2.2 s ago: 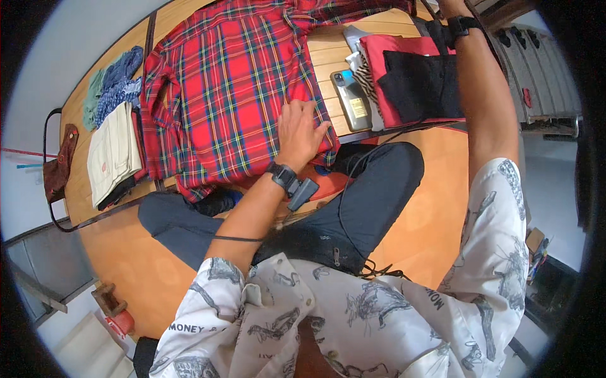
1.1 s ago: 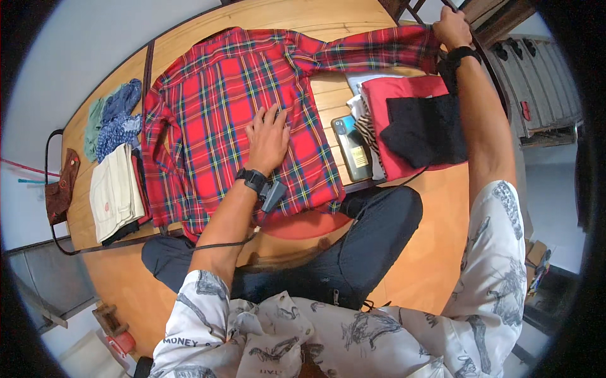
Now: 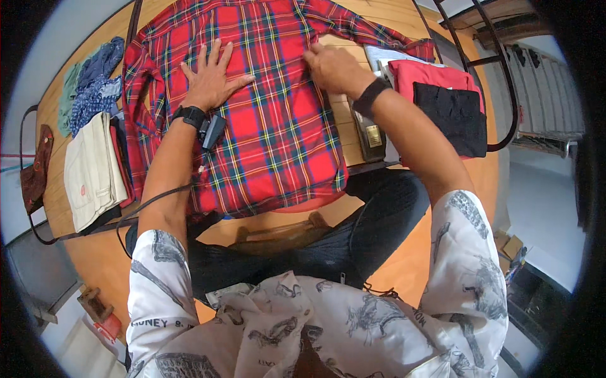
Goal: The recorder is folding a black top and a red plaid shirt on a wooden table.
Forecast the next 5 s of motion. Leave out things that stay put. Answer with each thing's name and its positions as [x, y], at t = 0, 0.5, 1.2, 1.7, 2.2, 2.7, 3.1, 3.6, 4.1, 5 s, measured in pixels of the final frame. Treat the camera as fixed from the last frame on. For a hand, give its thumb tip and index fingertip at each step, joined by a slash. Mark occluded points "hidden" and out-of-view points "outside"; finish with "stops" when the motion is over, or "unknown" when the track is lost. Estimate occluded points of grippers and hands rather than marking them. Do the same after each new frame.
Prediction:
red plaid shirt: [251, 85] [256, 102] [251, 95] [250, 99] [241, 88] [239, 84] [231, 84] stops
right hand: [317, 67]/[310, 55] [333, 104]/[321, 87] [332, 83]/[323, 69] [338, 182]/[323, 167] [341, 187]/[338, 179] [425, 38]/[423, 24] [408, 40]/[401, 31] [420, 32]/[418, 30] [386, 58]/[390, 50] [396, 37]/[384, 36]

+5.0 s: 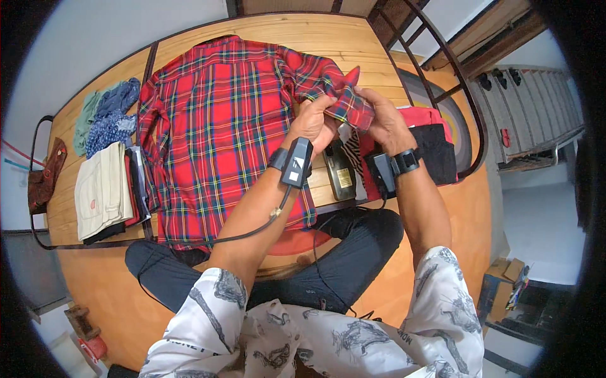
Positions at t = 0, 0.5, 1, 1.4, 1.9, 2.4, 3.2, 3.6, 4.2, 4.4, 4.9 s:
red plaid shirt: [227, 130] [224, 132] [222, 135] [224, 136] [216, 136] [207, 137] [215, 138] [210, 138] [209, 141] [217, 144] [216, 141]
left hand: [334, 95]/[342, 88] [341, 94]/[350, 89] [315, 186]/[295, 187] [312, 195]/[302, 196] [301, 195]/[296, 200] [274, 196]/[279, 199] [268, 206]/[255, 182] [198, 158]/[242, 155] [227, 159]/[234, 156] [242, 182]/[239, 175] [244, 195]/[226, 177]
right hand: [359, 86]/[351, 87] [359, 93]/[350, 91] [356, 1]/[351, 2] outside outside outside outside/[191, 4] [232, 129]/[227, 134] [263, 172]/[261, 181] [276, 195]/[276, 205] [273, 203]/[283, 213]

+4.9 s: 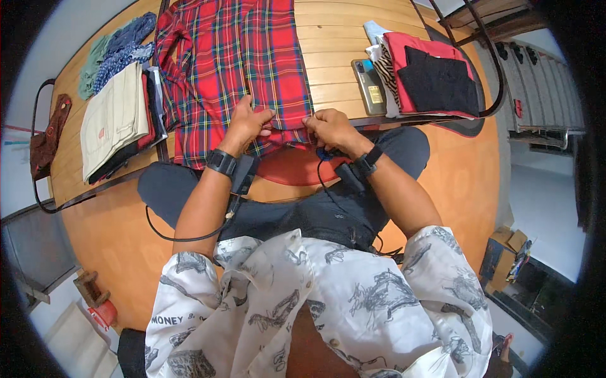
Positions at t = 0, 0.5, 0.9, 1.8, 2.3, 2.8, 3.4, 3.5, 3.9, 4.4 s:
red plaid shirt: [237, 68] [236, 63] [233, 57] [237, 58] [242, 54] [245, 53] [264, 53] [270, 52] [275, 56] [264, 49]
left hand: [274, 110]/[252, 96] [276, 116]/[261, 109] [276, 120]/[259, 96] [307, 147]/[312, 125] [311, 150]/[315, 127] [316, 152]/[319, 132] [347, 141]/[351, 128] [351, 144]/[353, 128] [273, 95]/[261, 92] [199, 88]/[193, 87]
right hand: [304, 119]/[312, 132] [309, 126]/[319, 131] [308, 128]/[320, 130] [297, 47]/[313, 57] [286, 26]/[293, 31] [288, 20]/[296, 23] [321, 13]/[330, 20] [327, 15]/[338, 22] [323, 17]/[338, 19] [250, 70]/[266, 63]

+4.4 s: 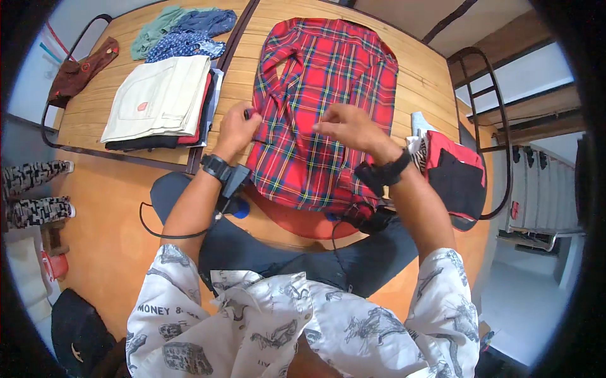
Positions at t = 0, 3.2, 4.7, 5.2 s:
left hand: [254, 115]/[247, 110] [263, 163]/[255, 160] [297, 164]/[298, 160] [285, 145]/[290, 148]
right hand: [313, 124]/[325, 121] outside [315, 136]/[311, 129] [299, 151]/[297, 144]

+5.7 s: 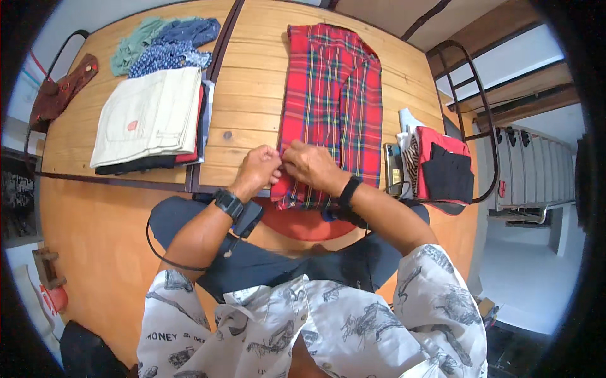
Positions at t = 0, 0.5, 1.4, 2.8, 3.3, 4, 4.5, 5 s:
left hand: [278, 157]/[279, 158] [281, 161]/[273, 150] [300, 196]/[307, 167] [287, 173]/[289, 159] [286, 167]/[285, 160] [270, 163]/[275, 154] [272, 169]/[280, 150] [277, 167]/[271, 156]
right hand: [288, 167]/[289, 160] [303, 113]/[303, 103] [296, 47]/[301, 41] [313, 154]/[323, 158] [311, 154]/[320, 156] [367, 172]/[375, 166] [361, 185]/[368, 176] [313, 166]/[322, 169]

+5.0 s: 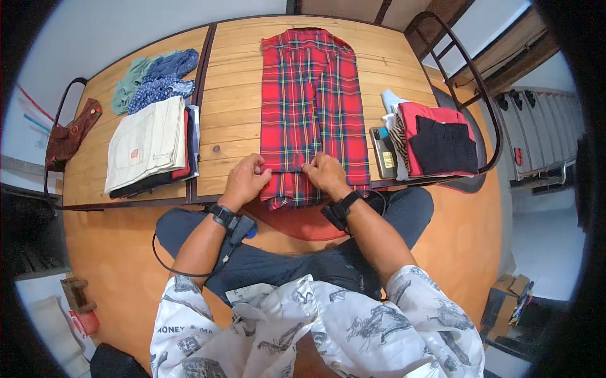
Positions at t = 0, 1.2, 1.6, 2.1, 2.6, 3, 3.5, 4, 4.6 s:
left hand: [268, 172]/[261, 163] [268, 170]/[261, 166] [292, 186]/[295, 163] [299, 197]/[307, 172] [300, 201]/[305, 172] [302, 205]/[305, 172] [295, 212]/[307, 169] [289, 212]/[298, 166] [268, 204]/[290, 175]
right hand: [303, 165]/[314, 166] [309, 160]/[318, 159] [299, 72]/[305, 67] [268, 63]/[263, 53] [276, 58]/[277, 50] [274, 56]/[276, 45] [289, 66]/[286, 47] [361, 180]/[353, 157] [361, 185]/[351, 167]

